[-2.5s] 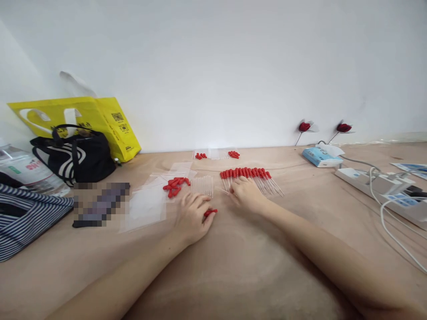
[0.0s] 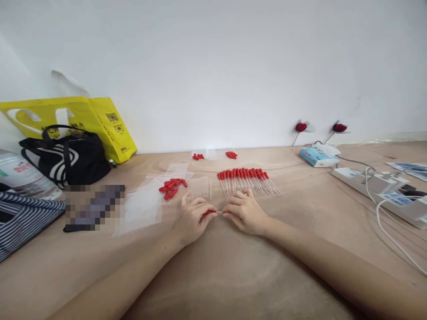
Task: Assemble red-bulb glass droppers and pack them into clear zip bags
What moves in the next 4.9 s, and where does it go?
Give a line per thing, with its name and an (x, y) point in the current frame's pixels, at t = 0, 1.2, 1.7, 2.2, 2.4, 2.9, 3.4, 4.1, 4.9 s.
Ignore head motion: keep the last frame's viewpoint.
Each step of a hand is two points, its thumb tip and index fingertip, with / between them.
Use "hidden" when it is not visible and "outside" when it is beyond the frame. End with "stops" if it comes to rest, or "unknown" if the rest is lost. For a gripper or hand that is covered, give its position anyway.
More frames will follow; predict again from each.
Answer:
red rubber bulb: hidden hidden (173, 191) (205, 206) (209, 214) (213, 210) (211, 209) (215, 217) (209, 202)
clear glass dropper tube: hidden hidden hidden (223, 199) (231, 209) (228, 210) (224, 211) (226, 215) (221, 208)
left hand: (215, 212)/(215, 212) (183, 195)/(182, 191) (175, 192)/(171, 193) (204, 207)/(202, 207) (213, 216)/(214, 211) (215, 211)/(218, 211) (214, 210)/(216, 211) (218, 217)/(220, 220) (206, 203)/(207, 194)
right hand: (225, 214)/(224, 216) (225, 181)/(226, 181) (213, 188)/(215, 189) (228, 198)/(228, 200) (240, 209)/(234, 206) (236, 213)/(230, 212) (233, 216)/(225, 214) (233, 215)/(228, 217) (226, 210)/(224, 210)

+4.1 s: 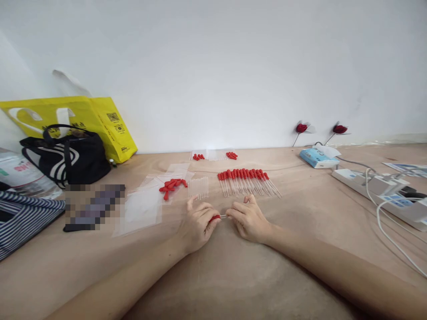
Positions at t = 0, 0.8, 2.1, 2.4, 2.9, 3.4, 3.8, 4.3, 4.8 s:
red rubber bulb: (215, 218) (208, 202) hidden hidden hidden hidden hidden hidden hidden
red rubber bulb: hidden hidden hidden (166, 187) (207, 210) (211, 209) (210, 206) (210, 210) (212, 215)
clear glass dropper tube: hidden hidden hidden hidden (228, 192) (227, 207) (225, 208) (224, 212) (223, 214)
left hand: (218, 217)/(219, 221) (206, 204)/(207, 194) (171, 187)/(170, 186) (171, 184)/(169, 185) (212, 210)/(212, 210) (212, 209)/(214, 209) (212, 208)/(214, 208) (214, 210)/(216, 213) (217, 216)/(218, 218)
right hand: (233, 216)/(227, 218) (226, 211)/(224, 211) (208, 186)/(210, 188) (206, 186)/(209, 188) (234, 198)/(228, 196) (235, 210)/(232, 210) (232, 213)/(228, 212) (233, 215)/(226, 216) (231, 215)/(226, 218)

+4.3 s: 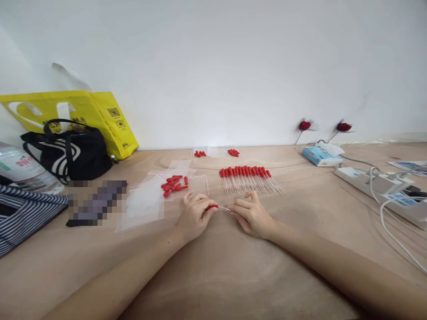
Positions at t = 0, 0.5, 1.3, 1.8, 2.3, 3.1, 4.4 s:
red rubber bulb: (212, 206) (215, 211) (217, 174) hidden hidden (218, 175) (218, 175)
clear glass dropper tube: (226, 209) (225, 210) (218, 185) hidden hidden (218, 187) (218, 187)
red rubber bulb: hidden hidden hidden (178, 187) (195, 195) (214, 207) (215, 213)
left hand: (216, 207)/(218, 209) (219, 212)/(220, 214) (183, 190)/(180, 184) (180, 187)/(182, 185) (197, 196)/(198, 194) (214, 208)/(218, 207) (219, 212)/(220, 215)
right hand: (235, 212)/(228, 213) (233, 211)/(228, 214) (220, 185)/(220, 180) (212, 183)/(215, 184) (209, 182)/(210, 183) (239, 206)/(234, 206) (238, 211)/(231, 212)

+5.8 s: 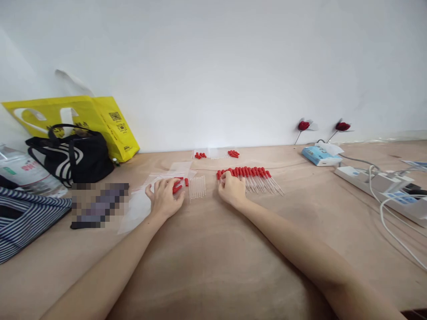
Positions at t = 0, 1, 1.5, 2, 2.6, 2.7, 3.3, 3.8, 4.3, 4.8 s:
red rubber bulb: hidden (184, 177) (202, 191) (209, 210) (214, 205) (214, 205) (214, 207) (217, 213) (212, 201) (225, 171)
clear glass dropper tube: hidden hidden (207, 184) (235, 205) (229, 206) (228, 204) (226, 208) (226, 212) (225, 206) (227, 181)
left hand: (182, 191)/(180, 182) (187, 180)/(186, 181) (199, 189)/(198, 188) (206, 212)/(205, 210) (217, 207)/(218, 206) (217, 207)/(219, 205) (217, 207)/(219, 210) (221, 213)/(222, 216) (211, 204)/(213, 200) (186, 191)/(181, 182)
right hand: (223, 183)/(223, 180) (206, 183)/(209, 183) (213, 188)/(215, 190) (242, 205)/(245, 206) (236, 205)/(236, 208) (235, 205)/(233, 207) (232, 211)/(228, 213) (230, 212)/(226, 215) (233, 208)/(227, 206) (229, 181)/(228, 179)

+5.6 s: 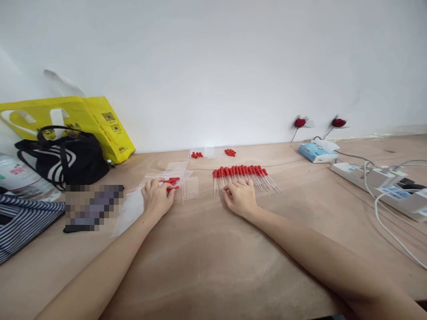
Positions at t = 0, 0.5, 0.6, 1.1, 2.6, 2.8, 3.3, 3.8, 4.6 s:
red rubber bulb: (171, 188) (204, 206) (203, 206) (203, 206) (209, 203) (209, 202) (209, 206) (212, 211) (201, 173)
clear glass dropper tube: hidden hidden hidden (184, 186) (223, 201) (223, 201) (221, 206) (222, 210) (206, 192)
left hand: (173, 188)/(172, 189) (201, 201)/(199, 198) (193, 194)/(190, 190) (183, 189)/(178, 186) (210, 205)/(211, 204) (210, 204)/(211, 203) (213, 206)/(215, 208) (217, 211)/(217, 212) (205, 179)/(199, 171)
right hand: (227, 191)/(227, 193) (233, 199)/(233, 201) (234, 199)/(234, 201) (234, 200)/(233, 202) (225, 201)/(223, 201) (224, 202)/(223, 203) (224, 207)/(222, 209) (221, 209)/(220, 213) (225, 206)/(223, 206)

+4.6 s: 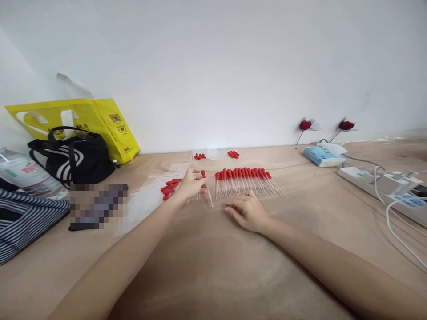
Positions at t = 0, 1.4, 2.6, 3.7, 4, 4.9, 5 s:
red rubber bulb: (204, 174) (212, 179) stops
red rubber bulb: hidden hidden (195, 188) (199, 186) (214, 210) (215, 206) (215, 205)
clear glass dropper tube: hidden hidden (212, 195) (220, 193) (236, 206) (231, 205) (231, 205)
pile of red rubber bulbs: (170, 188) (184, 185) (193, 191) stops
stack of clear zip bags: (143, 203) (150, 200) (157, 203) (160, 208) stops
left hand: (208, 181)/(202, 173) (189, 181)/(190, 185) (197, 190)/(197, 188) (199, 189)/(199, 190) (212, 212)/(214, 211) (217, 208)/(219, 207) (217, 208)/(219, 206)
right hand: (227, 209)/(225, 209) (231, 208)/(229, 210) (213, 198)/(217, 200) (231, 196)/(233, 197) (249, 204)/(252, 206) (238, 204)/(240, 207) (237, 205)/(240, 208)

